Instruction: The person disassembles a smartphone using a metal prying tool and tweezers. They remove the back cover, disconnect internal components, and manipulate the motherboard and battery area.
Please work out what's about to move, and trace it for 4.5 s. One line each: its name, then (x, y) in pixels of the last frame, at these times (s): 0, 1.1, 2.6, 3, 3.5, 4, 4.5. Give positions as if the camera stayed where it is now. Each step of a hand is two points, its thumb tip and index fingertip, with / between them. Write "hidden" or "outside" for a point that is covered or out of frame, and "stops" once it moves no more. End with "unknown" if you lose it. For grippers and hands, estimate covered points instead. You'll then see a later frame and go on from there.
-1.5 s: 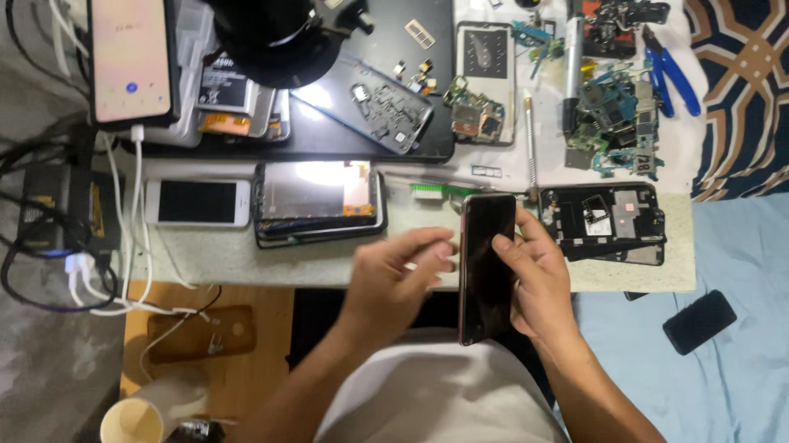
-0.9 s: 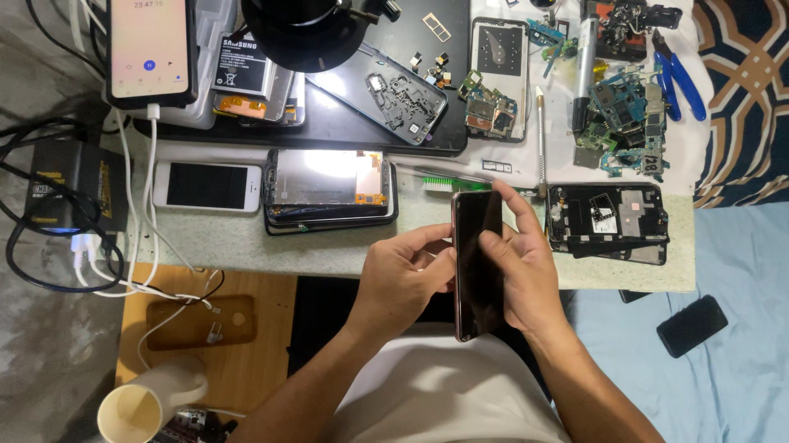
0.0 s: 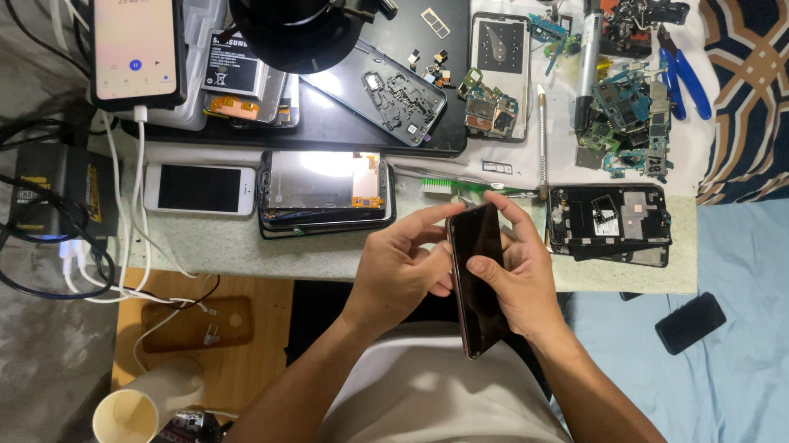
black smartphone body: (478, 279) (494, 239) (448, 212) (449, 219) (453, 249) (456, 254) (466, 264)
left hand: (452, 243)/(459, 207) (435, 219)/(423, 194) (490, 192)/(438, 133) (491, 196)/(442, 137) (489, 228)/(447, 178) (478, 220)/(451, 179) (502, 255)/(468, 193)
right hand: (469, 259)/(491, 194) (534, 264)/(549, 233) (492, 278)/(476, 262) (490, 284)/(475, 260) (486, 275)/(473, 258) (484, 228)/(486, 178) (504, 210)/(484, 196)

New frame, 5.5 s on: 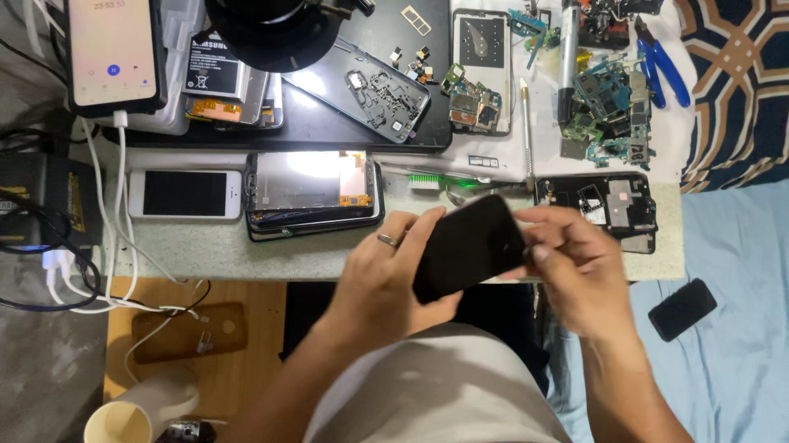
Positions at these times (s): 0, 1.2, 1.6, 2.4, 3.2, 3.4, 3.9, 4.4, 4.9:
black smartphone body: (466, 249) (445, 281) (440, 299) (476, 276) (448, 227) (454, 237) (457, 246) (462, 250) (468, 252)
left hand: (451, 293)/(436, 208) (416, 312)/(437, 237) (412, 321)/(440, 254) (441, 298)/(477, 235) (437, 214)/(417, 166) (446, 220)/(427, 170) (458, 233)/(434, 180) (496, 277)/(450, 182) (494, 279)/(452, 182)
right hand: (535, 245)/(523, 211) (501, 249)/(489, 244) (501, 273)/(478, 270) (545, 270)/(529, 261) (488, 274)/(477, 242) (488, 262)/(485, 229) (493, 237)/(508, 176) (499, 227)/(495, 176) (511, 225)/(507, 183)

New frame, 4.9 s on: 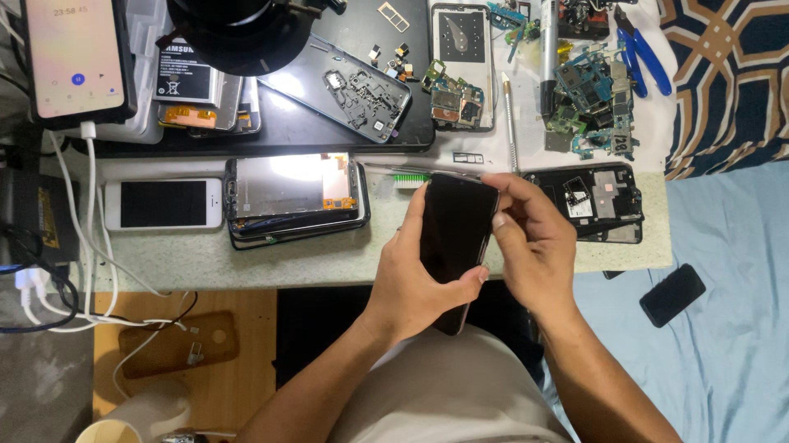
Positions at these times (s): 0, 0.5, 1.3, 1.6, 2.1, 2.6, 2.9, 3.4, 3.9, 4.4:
black smartphone body: (455, 250) (462, 251) (457, 218) (447, 223) (446, 222) (442, 215) (437, 208) (426, 207) (420, 214) (433, 209)
left hand: (481, 276)/(436, 180) (486, 281)/(439, 184) (414, 287)/(426, 227) (405, 303)/(411, 242) (409, 304)/(414, 239) (409, 301)/(411, 233) (413, 300)/(407, 233) (427, 294)/(404, 237) (432, 288)/(402, 245) (423, 294)/(380, 218)
right hand: (497, 220)/(491, 179) (511, 201)/(492, 184) (486, 211)/(508, 151) (472, 213)/(490, 152) (471, 211)/(481, 160) (466, 208)/(480, 153) (433, 247)/(461, 175) (416, 283)/(453, 193) (419, 283)/(445, 197) (440, 276)/(450, 201)

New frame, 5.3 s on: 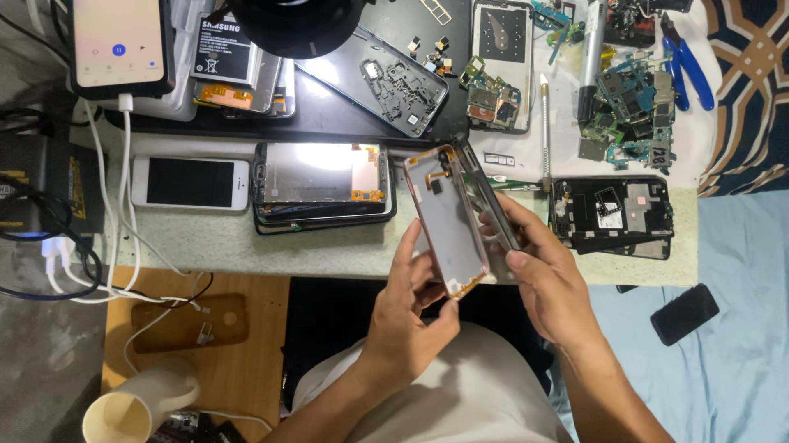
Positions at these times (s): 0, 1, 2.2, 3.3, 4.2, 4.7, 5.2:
black smartphone body: (486, 207) (471, 215) (479, 215) (470, 212) (491, 211) (482, 250) (485, 253)
rose-gold phone back cover: (448, 221) (434, 247) (448, 254) (438, 247) (420, 259) (416, 266) (435, 268)
fingerprint sensor with orange flex cable: (436, 178) (415, 207) hidden (412, 207) (390, 224) (406, 219) (424, 219)
left hand: (455, 308)/(411, 221) (450, 287)/(415, 247) (432, 185)/(439, 176) (416, 234)/(388, 239) (397, 272)/(392, 228) (401, 251)/(412, 235) (422, 245)/(438, 227)
right hand: (509, 259)/(496, 201) (528, 231)/(488, 225) (523, 225)/(485, 225) (521, 229)/(484, 228) (544, 240)/(506, 227) (494, 286)/(485, 236) (473, 294)/(467, 237)

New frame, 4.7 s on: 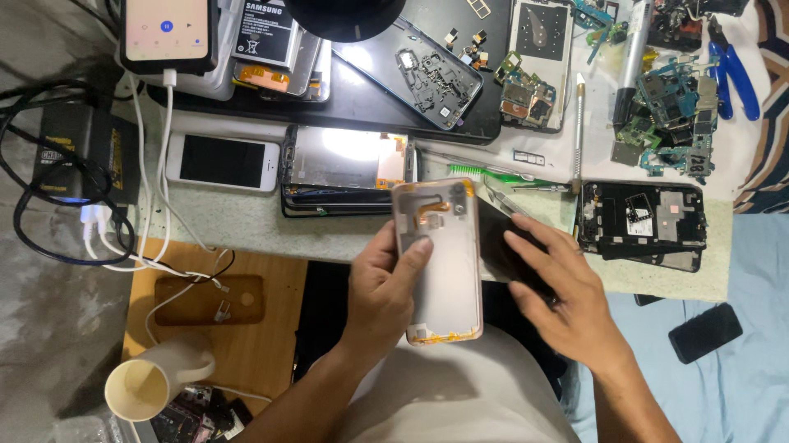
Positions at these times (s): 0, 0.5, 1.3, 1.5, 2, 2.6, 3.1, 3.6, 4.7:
rose-gold phone back cover: (439, 261) (457, 264) (469, 255) (465, 254) (457, 252) (448, 245) (453, 251) (449, 247) (462, 227)
fingerprint sensor with orange flex cable: (432, 213) (449, 215) (472, 229) (469, 227) (529, 212) (537, 217) (559, 50) (478, 14) (478, 14)
left hand: (424, 245)/(436, 230) (446, 240)/(463, 224) (465, 246)/(470, 227) (462, 239)/(466, 225) (452, 233)/(458, 214) (448, 227)/(449, 209) (447, 228)/(450, 208) (440, 220)/(447, 205) (444, 210)/(447, 192)
right hand: (515, 287)/(510, 236) (492, 294)/(491, 236) (476, 242)/(487, 232) (481, 244)/(491, 237) (531, 226)/(543, 220) (533, 220)/(565, 214) (573, 70)/(575, 70) outside (467, 313)/(513, 245)

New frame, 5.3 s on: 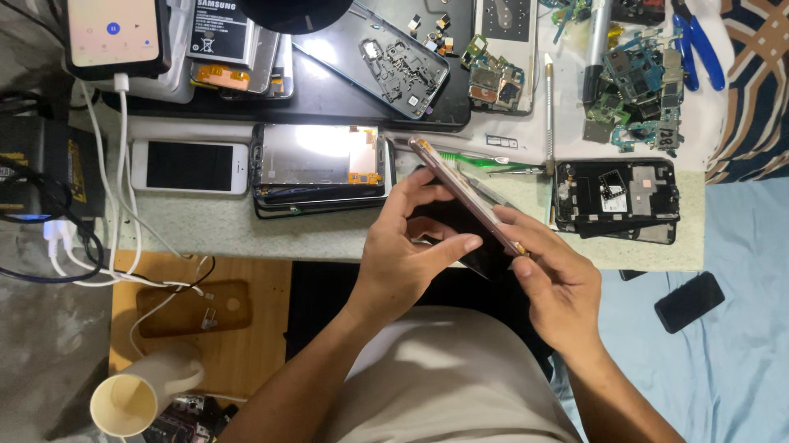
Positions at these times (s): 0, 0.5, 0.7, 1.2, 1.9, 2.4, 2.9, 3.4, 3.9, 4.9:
rose-gold phone back cover: (469, 199) (461, 210) (458, 208) (453, 216) (427, 231) (438, 232) (441, 239) (435, 243) stops
left hand: (472, 243)/(440, 173) (426, 211)/(430, 181) (414, 201)/(426, 187) (421, 211)/(416, 167) (416, 208)/(421, 193) (430, 219)/(419, 172) (428, 211)/(407, 147) (430, 219)/(414, 154) (434, 229)/(416, 158) (434, 232)/(419, 162)
right hand: (514, 261)/(505, 229) (510, 270)/(509, 227) (493, 282)/(515, 220) (501, 287)/(506, 219) (458, 225)/(464, 203) (467, 213)/(462, 201) (470, 212)/(459, 210) (459, 234)/(452, 217) (462, 217)/(454, 210) (459, 199)/(447, 200)

